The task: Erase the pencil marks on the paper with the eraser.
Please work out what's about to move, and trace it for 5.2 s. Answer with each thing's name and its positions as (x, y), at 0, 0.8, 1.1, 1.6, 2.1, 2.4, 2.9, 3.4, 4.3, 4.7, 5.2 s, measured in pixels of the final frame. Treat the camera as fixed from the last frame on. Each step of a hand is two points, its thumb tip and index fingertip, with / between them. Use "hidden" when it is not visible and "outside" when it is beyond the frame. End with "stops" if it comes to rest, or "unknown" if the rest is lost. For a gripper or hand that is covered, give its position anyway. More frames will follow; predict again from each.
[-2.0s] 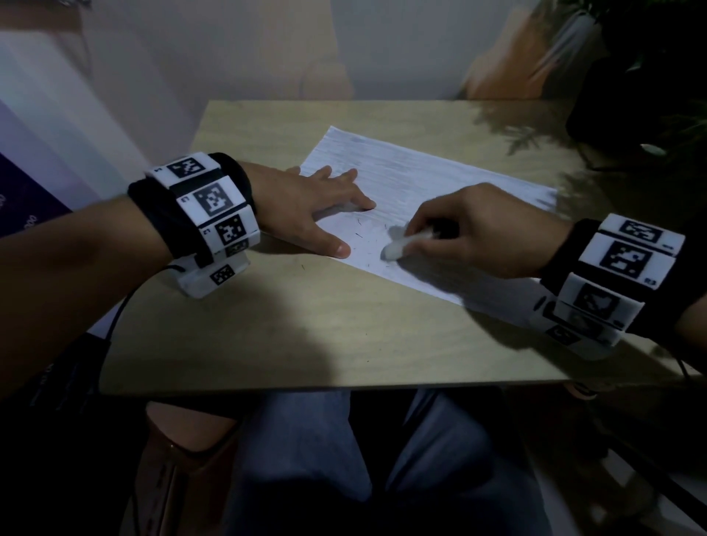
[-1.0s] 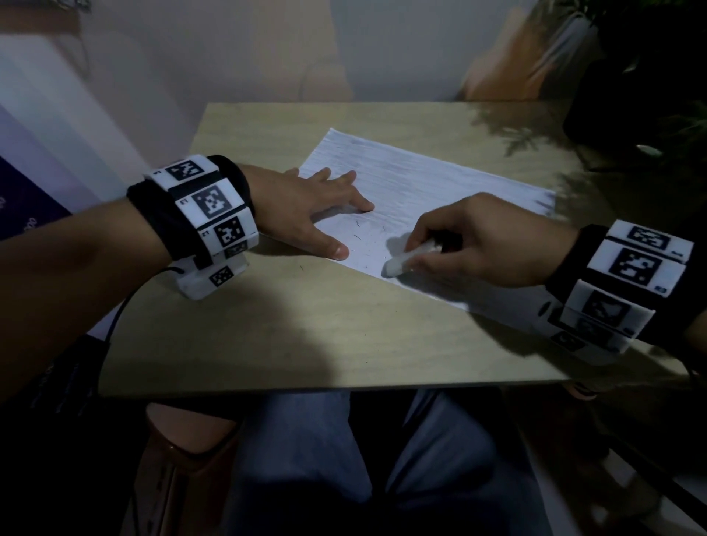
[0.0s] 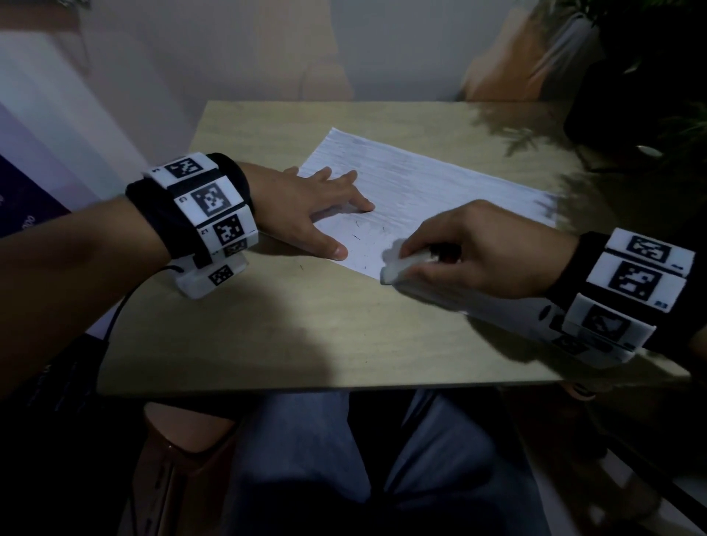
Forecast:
white eraser: (404, 266) (393, 261) (406, 271) (392, 268) (415, 237) (416, 238) (409, 254) (411, 229) (406, 238) (398, 254) (398, 243)
white paper sheet with pencil marks: (418, 223) (415, 223) (417, 223) (416, 223) (417, 223) (416, 223) (417, 225) (404, 218) stops
right hand: (410, 256)/(400, 254) (400, 260)/(384, 253) (407, 266)/(394, 259) (399, 264)/(379, 256) (419, 232)/(410, 229) (421, 235)/(413, 234) (413, 247)/(402, 243) (408, 224)/(404, 226) (410, 228)/(402, 232) (403, 246)/(391, 246) (403, 232)/(400, 237)

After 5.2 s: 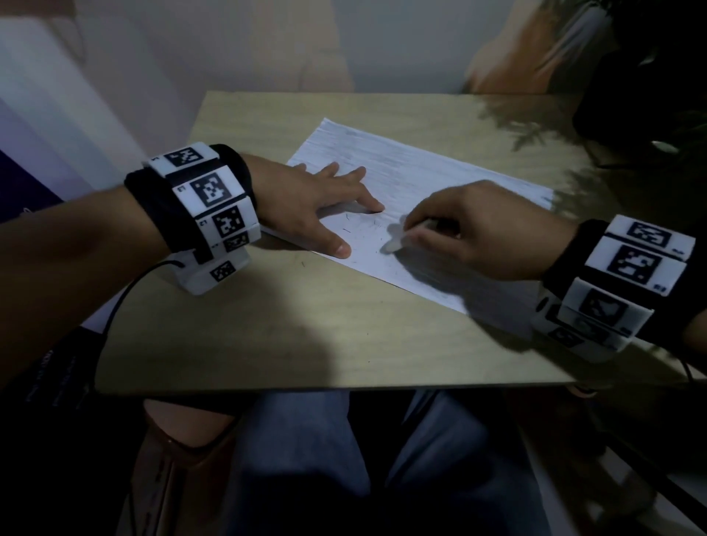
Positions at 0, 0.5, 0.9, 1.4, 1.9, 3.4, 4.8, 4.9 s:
white eraser: (402, 240) (405, 257) (402, 265) (417, 238) (405, 266) (419, 245) (419, 265) (416, 259)
right hand: (407, 228)/(404, 234) (410, 247)/(397, 247) (410, 248)/(399, 252) (420, 233)/(407, 233) (413, 249)/(403, 254) (424, 239)/(413, 244) (422, 256)/(409, 255) (421, 250)/(411, 250)

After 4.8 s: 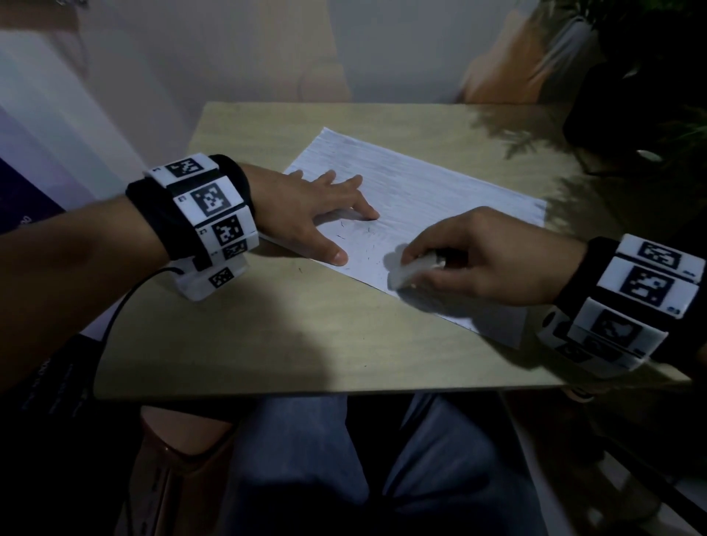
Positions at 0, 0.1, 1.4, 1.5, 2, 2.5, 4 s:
white eraser: (413, 271) (410, 265) (417, 267) (414, 256) (408, 256) (410, 233) (400, 257)
white paper sheet with pencil marks: (404, 225) (404, 224) (402, 224) (401, 223) (395, 217) (390, 211) (390, 212)
right hand: (416, 262)/(404, 261) (415, 256)/(406, 256) (417, 262)/(407, 260) (414, 256)/(405, 245) (414, 259)/(418, 244) (405, 237)/(421, 228) (406, 241)/(398, 247)

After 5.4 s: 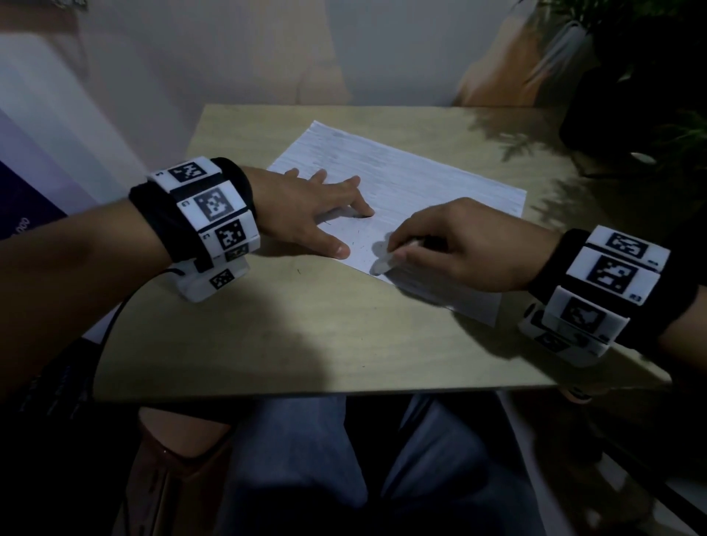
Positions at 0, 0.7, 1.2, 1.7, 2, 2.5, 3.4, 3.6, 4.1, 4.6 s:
white eraser: (391, 260) (393, 264) (413, 232) (401, 265) (398, 269) (403, 240) (377, 259) (382, 243) (381, 244) (394, 247)
right hand: (398, 242)/(390, 250) (400, 248)/(390, 255) (422, 223)/(418, 230) (406, 253)/(394, 253) (400, 259)/(390, 261) (411, 229)/(402, 236) (383, 243)/(374, 247) (383, 233)/(379, 239) (388, 227)/(383, 238) (396, 238)/(390, 241)

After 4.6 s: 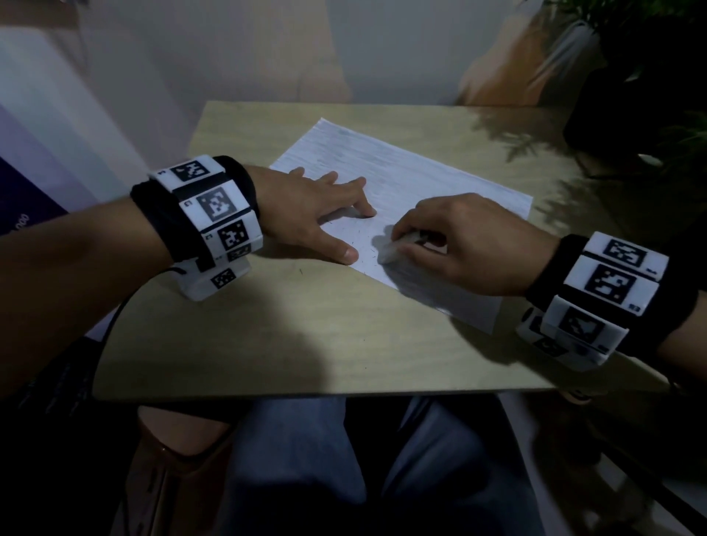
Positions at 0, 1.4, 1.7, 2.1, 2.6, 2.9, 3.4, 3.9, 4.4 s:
white eraser: (398, 248) (395, 230) (392, 231) (388, 240) (384, 249) (391, 243) (398, 232) (389, 247) (395, 248)
white paper sheet with pencil marks: (389, 216) (371, 208) stops
right hand: (400, 239)/(393, 241) (391, 227)/(394, 229) (391, 224)/(394, 228) (384, 239)/(383, 237) (386, 238)/(386, 240) (387, 243)/(377, 235) (384, 234)/(405, 235) (383, 245)/(400, 245) (393, 253)/(403, 245)

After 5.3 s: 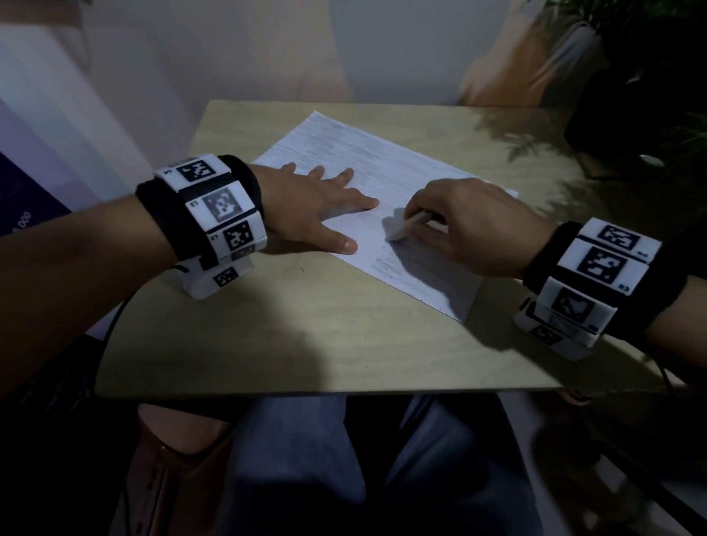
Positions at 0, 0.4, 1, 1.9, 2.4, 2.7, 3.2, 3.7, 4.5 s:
white eraser: (407, 228) (400, 235) (396, 229) (383, 240) (393, 235) (404, 234) (398, 249) (405, 241) (392, 262)
right hand: (401, 226)/(408, 225) (395, 234)/(397, 231) (396, 222)/(398, 223) (385, 228)/(382, 230) (389, 230)/(391, 232) (402, 230)/(401, 233) (399, 237)/(394, 240) (398, 234)/(399, 236) (394, 247)/(384, 253)

